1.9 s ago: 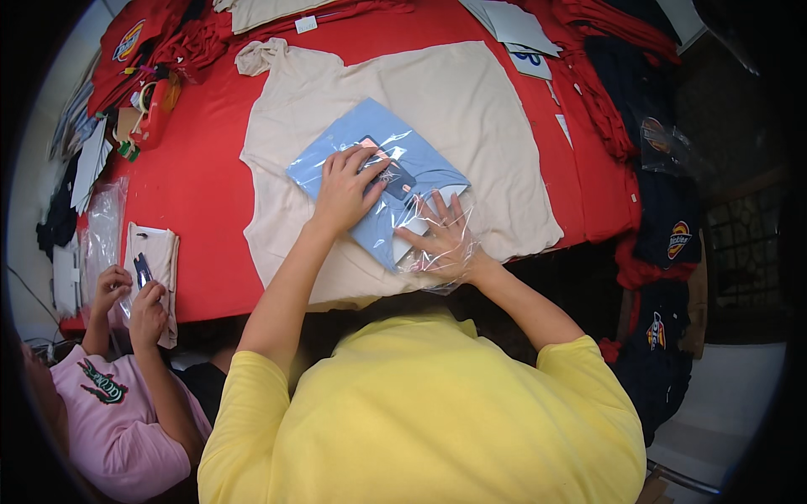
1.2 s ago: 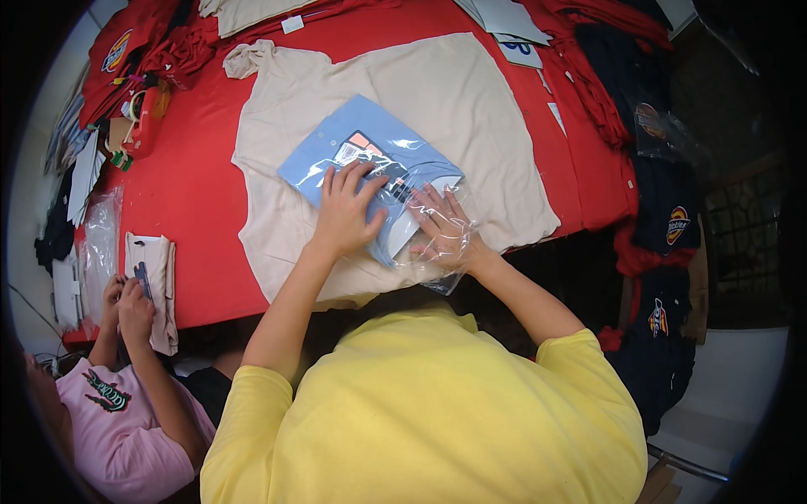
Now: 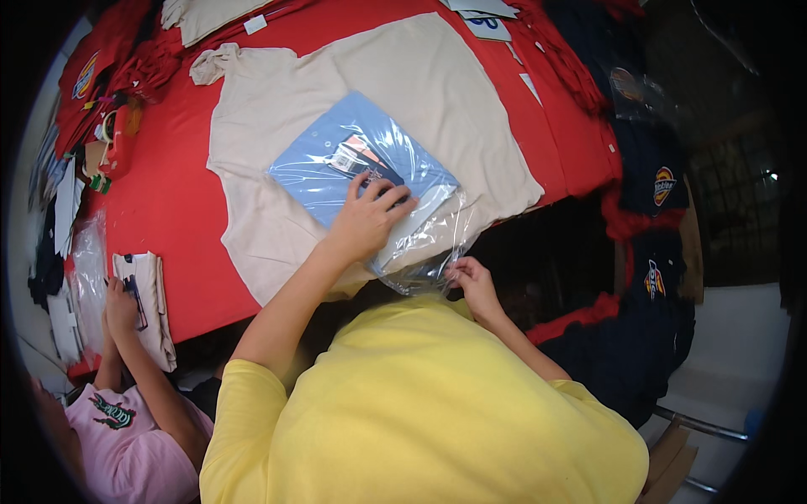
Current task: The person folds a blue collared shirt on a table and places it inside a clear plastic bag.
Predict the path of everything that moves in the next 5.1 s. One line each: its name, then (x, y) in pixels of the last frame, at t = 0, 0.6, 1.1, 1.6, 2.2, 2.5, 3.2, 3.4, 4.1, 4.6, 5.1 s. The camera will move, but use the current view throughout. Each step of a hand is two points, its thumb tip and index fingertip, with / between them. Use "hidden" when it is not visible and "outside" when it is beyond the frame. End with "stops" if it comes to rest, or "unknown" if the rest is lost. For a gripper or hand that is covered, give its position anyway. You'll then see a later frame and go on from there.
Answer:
folded blue shirt in clear plastic bag: (364, 178) (399, 207) (397, 162) (398, 177) stops
left hand: (391, 217)/(411, 201) (431, 287)/(442, 247) (433, 216)/(446, 191) (461, 262)/(455, 246) (368, 165)/(379, 140) (366, 158)/(376, 138) (378, 157)/(382, 134) (372, 148)/(377, 129) (369, 162)/(374, 130) (367, 166)/(387, 140) (369, 166)/(386, 138)
right hand: (446, 273)/(447, 268) (430, 279)/(425, 271) (448, 215)/(440, 216) (476, 241)/(461, 236) (435, 246)/(429, 222) (441, 248)/(440, 223) (445, 247)/(445, 219) (442, 245)/(448, 213) (423, 241)/(444, 186) (422, 242)/(433, 190) (418, 235)/(435, 183)

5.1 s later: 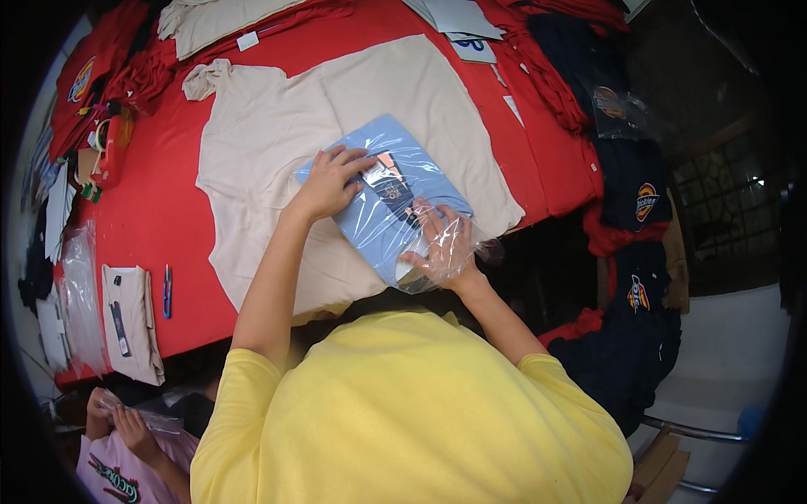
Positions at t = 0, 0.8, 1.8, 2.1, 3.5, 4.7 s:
folded blue shirt in clear plastic bag: (386, 197) (388, 198) (401, 224) (412, 181) (300, 151) (270, 140)
left hand: (355, 189)/(372, 161) (377, 186)/(376, 154) (416, 280)/(441, 260) (432, 245)/(449, 208) (303, 248)/(305, 214) (269, 236)/(273, 208)
right hand: (402, 257)/(420, 207) (434, 277)/(450, 242) (434, 287)/(434, 279) (461, 237)/(466, 231) (361, 167)/(346, 152) (253, 139)/(251, 110)

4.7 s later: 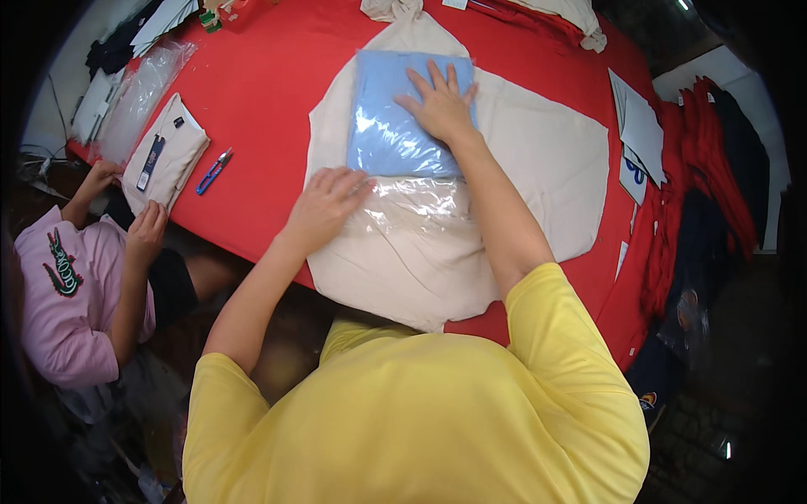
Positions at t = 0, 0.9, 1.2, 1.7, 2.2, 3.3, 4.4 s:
folded blue shirt in clear plastic bag: (412, 116) (423, 130) (424, 133) (426, 141) stops
left hand: (345, 204)/(368, 182) (348, 217)/(367, 204) (355, 218)/(377, 201) (362, 220)/(397, 206) (366, 220)/(396, 206) (360, 226)/(392, 216) (359, 209)/(383, 207)
right hand: (397, 100)/(414, 71) (419, 135)/(450, 108) (462, 220)/(461, 208) (448, 275)/(444, 267) (467, 276)/(463, 262) (386, 123)/(414, 87) (494, 196)/(493, 192)

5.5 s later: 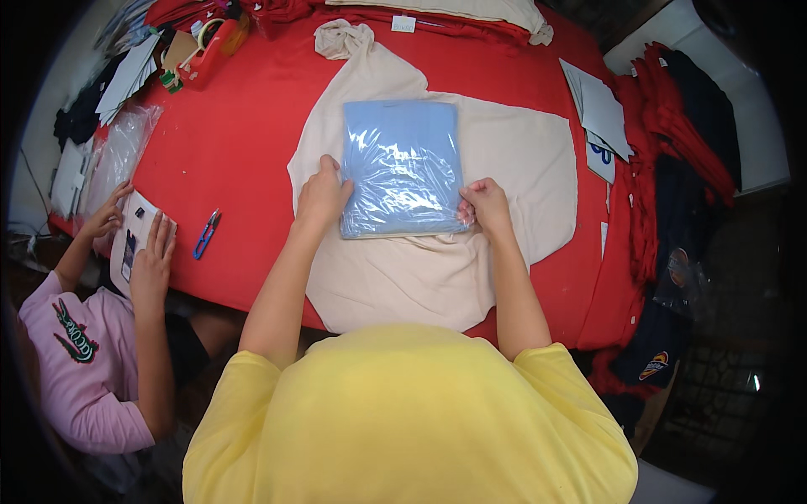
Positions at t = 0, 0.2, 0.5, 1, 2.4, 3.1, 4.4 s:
left hand: (346, 182)/(331, 168) (349, 186)/(333, 167) (374, 152)/(372, 140) (429, 140)/(437, 130) (378, 214)/(358, 182) (383, 206)/(365, 170) (340, 190)/(347, 169)
right hand: (464, 186)/(467, 189) (481, 181)/(483, 180) (398, 182)/(413, 148) (366, 191)/(390, 150) (401, 172)/(433, 127) (486, 155)/(494, 151) (459, 153)/(466, 157)

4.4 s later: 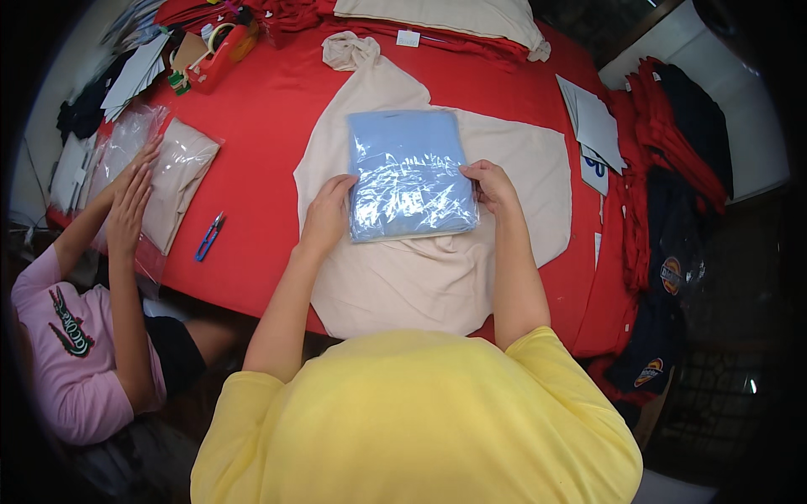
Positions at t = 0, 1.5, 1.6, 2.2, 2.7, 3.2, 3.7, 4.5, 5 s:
folded blue shirt in clear plastic bag: (410, 174) (381, 241) (386, 244) (371, 273) (303, 355) (247, 427) (245, 426) (199, 461) (183, 459)
left hand: (344, 198)/(352, 177) (339, 248)/(349, 234) (342, 249)/(350, 238) (334, 308)/(335, 282) (304, 407)/(290, 378) (270, 467)/(251, 448) (268, 461)/(248, 444) (219, 488)/(207, 475) (201, 484)/(194, 473)
right hand: (460, 166)/(466, 169) (434, 242)/(417, 220) (431, 245)/(421, 221) (422, 266)/(404, 240) (350, 319)/(322, 301) (269, 389)/(245, 379) (252, 390)/(235, 384) (183, 431)/(178, 431) (161, 434)/(161, 432)

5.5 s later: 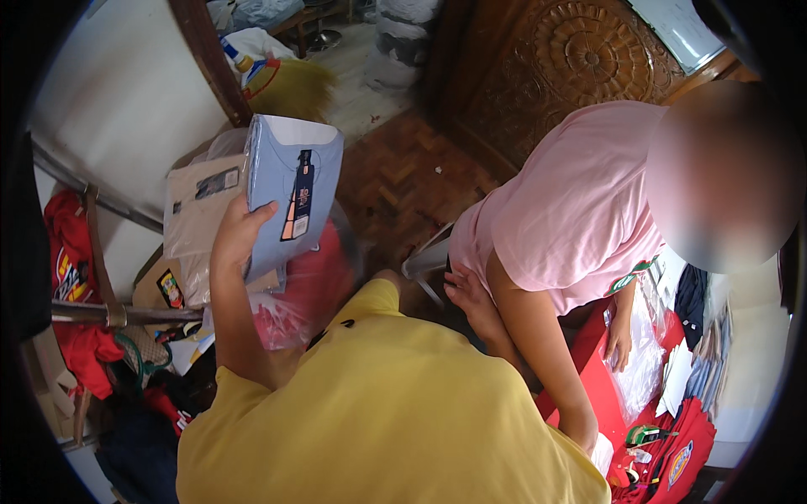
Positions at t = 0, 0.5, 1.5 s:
folded blue shirt in clear plastic bag: (294, 194) (399, 107) (409, 37)
left hand: (278, 206)/(280, 189) (358, 99)/(366, 100) (390, 25)/(393, 31)
right hand: (449, 289)/(455, 265) (448, 255)/(447, 247) (435, 46)/(432, 48)

